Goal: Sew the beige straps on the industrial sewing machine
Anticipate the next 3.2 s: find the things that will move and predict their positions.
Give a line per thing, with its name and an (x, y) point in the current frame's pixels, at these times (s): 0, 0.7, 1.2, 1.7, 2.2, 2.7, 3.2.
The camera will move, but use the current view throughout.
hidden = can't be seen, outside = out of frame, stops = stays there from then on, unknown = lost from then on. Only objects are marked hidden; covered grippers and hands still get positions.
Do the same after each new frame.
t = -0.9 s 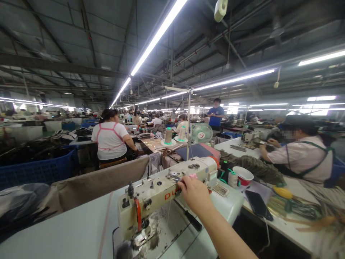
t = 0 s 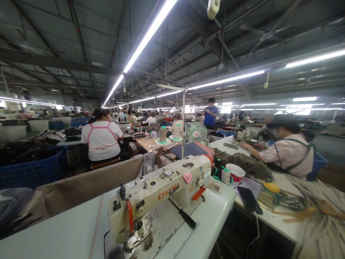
small dark thread snips: hidden hidden (194, 229) outside outside outside outside

